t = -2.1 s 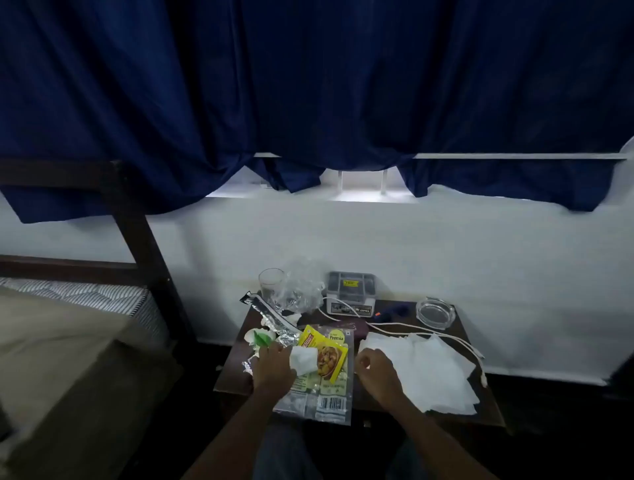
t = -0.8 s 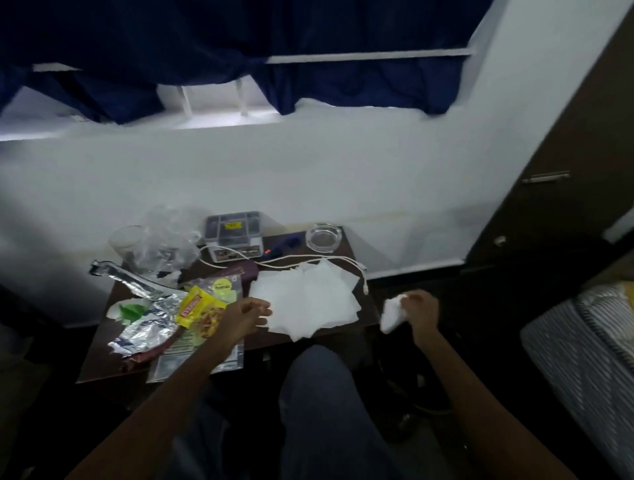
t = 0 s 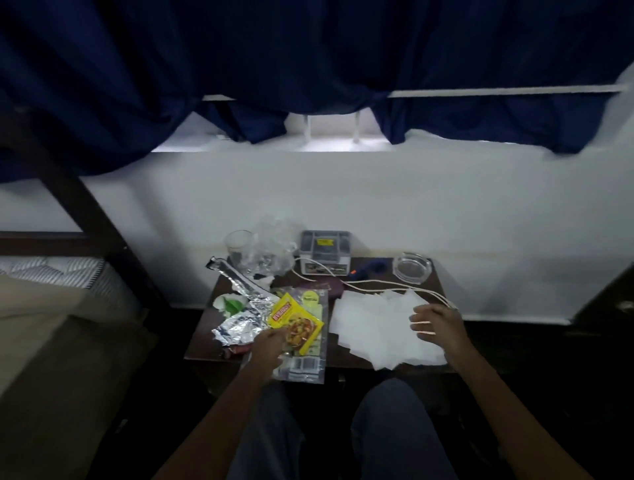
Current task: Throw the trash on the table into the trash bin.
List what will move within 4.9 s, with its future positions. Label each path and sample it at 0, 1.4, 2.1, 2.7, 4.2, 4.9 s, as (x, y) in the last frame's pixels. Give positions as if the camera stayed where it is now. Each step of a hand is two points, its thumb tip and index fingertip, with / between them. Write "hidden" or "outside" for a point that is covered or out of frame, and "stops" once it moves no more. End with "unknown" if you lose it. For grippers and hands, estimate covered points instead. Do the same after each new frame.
yellow snack packet: (295, 324) (540, 391) (466, 414) (466, 414) hidden hidden
silver foil wrapper: (246, 312) (246, 312) (246, 306) (256, 302) (496, 437) (486, 432)
left hand: (288, 330)/(290, 334) (411, 334)/(420, 337) (276, 325)/(276, 323) (271, 324)/(267, 320) (476, 341)/(489, 343) (290, 344)/(302, 335)
right hand: (418, 313)/(413, 313) (563, 400)/(558, 403) (442, 323)/(438, 324) (392, 313)/(386, 313) (545, 423)/(548, 414) (411, 321)/(405, 320)

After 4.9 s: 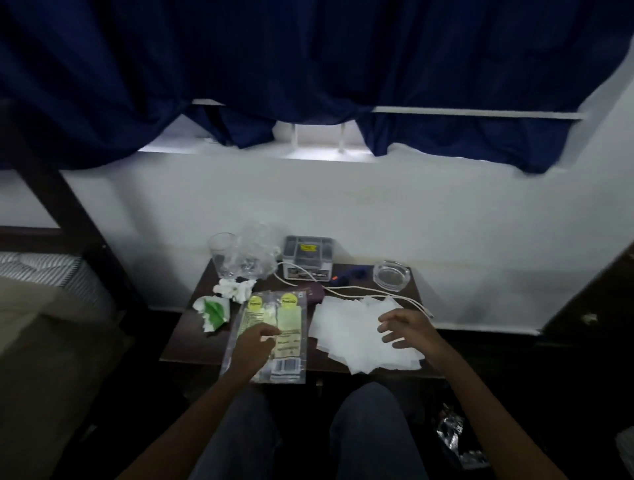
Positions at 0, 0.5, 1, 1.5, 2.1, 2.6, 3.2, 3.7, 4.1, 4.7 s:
clear package with yellow-green labels: (271, 335) (274, 335) (279, 312) (376, 334) (504, 406) (465, 424) (460, 428) stops
green and white wrapper: (212, 312) (212, 312) (212, 312) (212, 312) (212, 312) (212, 312) (212, 312) (218, 309) (231, 334) (295, 322)
left hand: (268, 346)/(280, 337) (239, 365)/(231, 366) (241, 335)/(241, 324) (329, 331)/(340, 323) (486, 374)/(491, 378) (416, 335)/(423, 338) (314, 315)/(322, 314) (214, 316)/(208, 294) (219, 361)/(216, 342) (270, 318)/(269, 304)
right hand: (386, 324)/(380, 323) (318, 337)/(312, 341) (339, 315)/(335, 316) (407, 316)/(390, 300) (522, 398)/(524, 394) (482, 451)/(490, 467) (408, 330)/(400, 328) (320, 321)/(311, 322) (288, 328)/(279, 328) (293, 323)/(289, 309)

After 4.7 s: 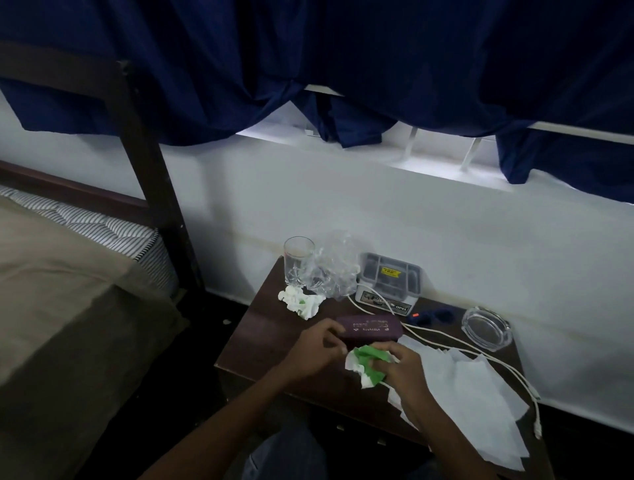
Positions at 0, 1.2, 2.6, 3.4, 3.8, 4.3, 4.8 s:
green and white wrapper: (368, 363) (560, 447) outside stops
crumpled white paper: (301, 302) (372, 347) outside outside outside hidden hidden
left hand: (342, 353)/(343, 335) (373, 352)/(379, 350) outside (613, 468)/(631, 476) (466, 393)/(481, 403) (330, 313)/(321, 294) (311, 280)/(304, 273)
right hand: (369, 367)/(368, 350) (557, 454)/(565, 438) outside outside outside (422, 340)/(415, 338) (384, 329)/(378, 326)

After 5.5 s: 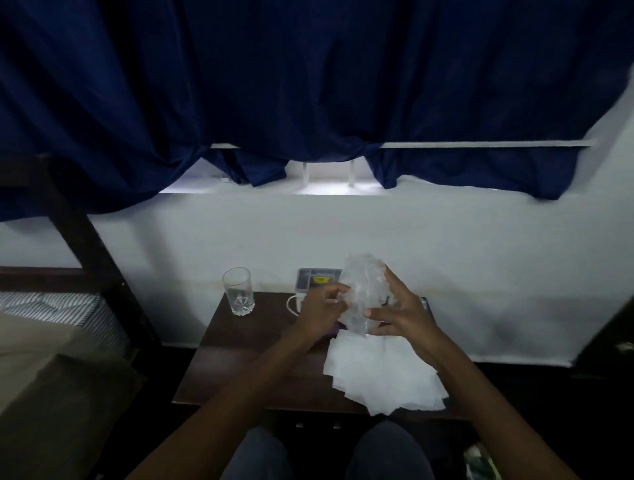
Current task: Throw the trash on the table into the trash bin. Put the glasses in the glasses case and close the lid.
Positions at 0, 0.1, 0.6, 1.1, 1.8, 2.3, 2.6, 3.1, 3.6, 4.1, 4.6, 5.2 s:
crumpled clear plastic bag: (364, 292) (385, 298) (561, 416) outside hidden hidden hidden hidden hidden hidden hidden hidden
purple glasses case: (305, 332) (305, 332) (305, 332) (305, 332) (305, 332) (307, 332) (315, 331) (316, 315) (311, 327) (309, 334) (311, 333) (293, 331)
left hand: (346, 304)/(350, 296) (375, 310)/(380, 303) (463, 368)/(477, 373) (426, 366)/(437, 373) (319, 352)/(330, 355) (286, 351)/(280, 327) (305, 340)/(300, 310) (306, 320)/(307, 308) (307, 326)/(308, 326) (299, 324)/(307, 323) (299, 324)/(300, 323) (282, 320)/(285, 325)
right hand: (361, 314)/(375, 265) (384, 322)/(393, 274) (583, 434)/(576, 418) outside/(553, 451) (408, 351)/(401, 349) (325, 329)/(319, 327) (333, 317)/(330, 315) (330, 300)/(338, 296) (310, 308)/(326, 300) (304, 312)/(323, 304) (305, 318)/(325, 310) (301, 327)/(306, 314)

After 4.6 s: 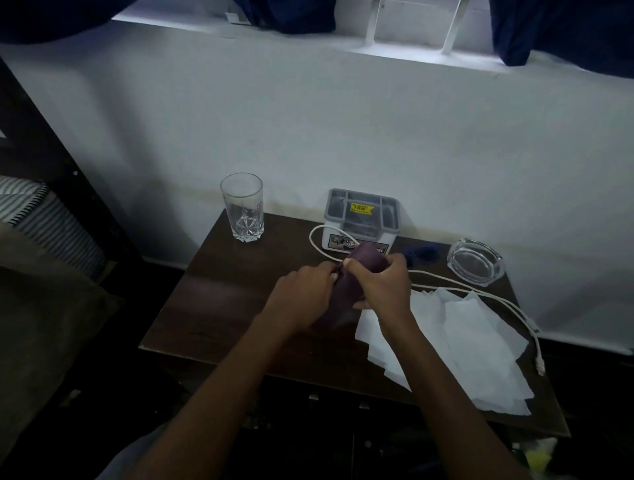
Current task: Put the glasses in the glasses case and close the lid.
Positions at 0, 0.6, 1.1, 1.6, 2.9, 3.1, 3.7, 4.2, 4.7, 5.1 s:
purple glasses case: (349, 283) (324, 276) (304, 305) stops
blue glasses: (418, 254) (418, 254) (418, 254) (418, 254) (425, 216) (373, 232) (326, 265) (304, 311) stops
left hand: (334, 268)/(333, 265) (308, 258)/(310, 265) (291, 264)/(286, 282) (290, 278)/(284, 276) (284, 248)/(295, 241) (287, 250)/(296, 233) (294, 264)/(290, 263) (275, 322)/(269, 317) (276, 318)/(268, 315) (251, 303)/(257, 311)
right hand: (344, 260)/(373, 252) (338, 273)/(345, 254) (335, 330)/(337, 286) (344, 328)/(340, 310) (426, 225)/(420, 215) (374, 258)/(381, 243) (342, 268)/(340, 253) (326, 295)/(322, 288) (330, 301)/(329, 292) (350, 298)/(339, 290)

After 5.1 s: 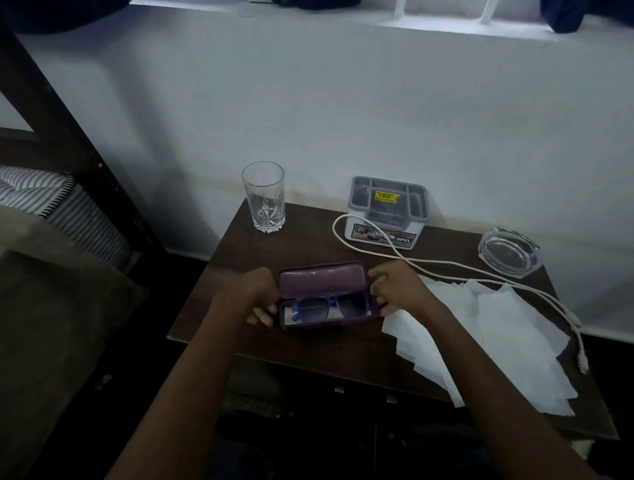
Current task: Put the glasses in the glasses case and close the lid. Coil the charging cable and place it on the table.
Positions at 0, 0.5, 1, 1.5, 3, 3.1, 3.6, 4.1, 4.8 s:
purple glasses case: (326, 295) (336, 263) (345, 249) (346, 249) (353, 256) (367, 259) (382, 251) (385, 256) (456, 276)
blue glasses: (330, 308) (337, 269) hidden hidden hidden hidden hidden hidden hidden
white charging cable: (443, 269) (443, 269) (443, 269) (443, 269) (462, 213) (507, 197) (579, 190) (574, 193) hidden
left hand: (275, 295)/(281, 302) (281, 258)/(292, 250) (303, 245)/(301, 244) (304, 251)/(302, 244) (316, 248)/(316, 248) (331, 251)/(330, 250) (361, 236)/(346, 244) (367, 242)/(342, 244) (448, 218)/(472, 206)
right hand: (377, 290)/(364, 281) (386, 268)/(378, 251) (388, 250)/(394, 239) (388, 250)/(391, 238) (444, 212)/(440, 211) (476, 196)/(473, 194) (511, 197)/(506, 193) (502, 200)/(497, 199) (612, 159)/(594, 164)

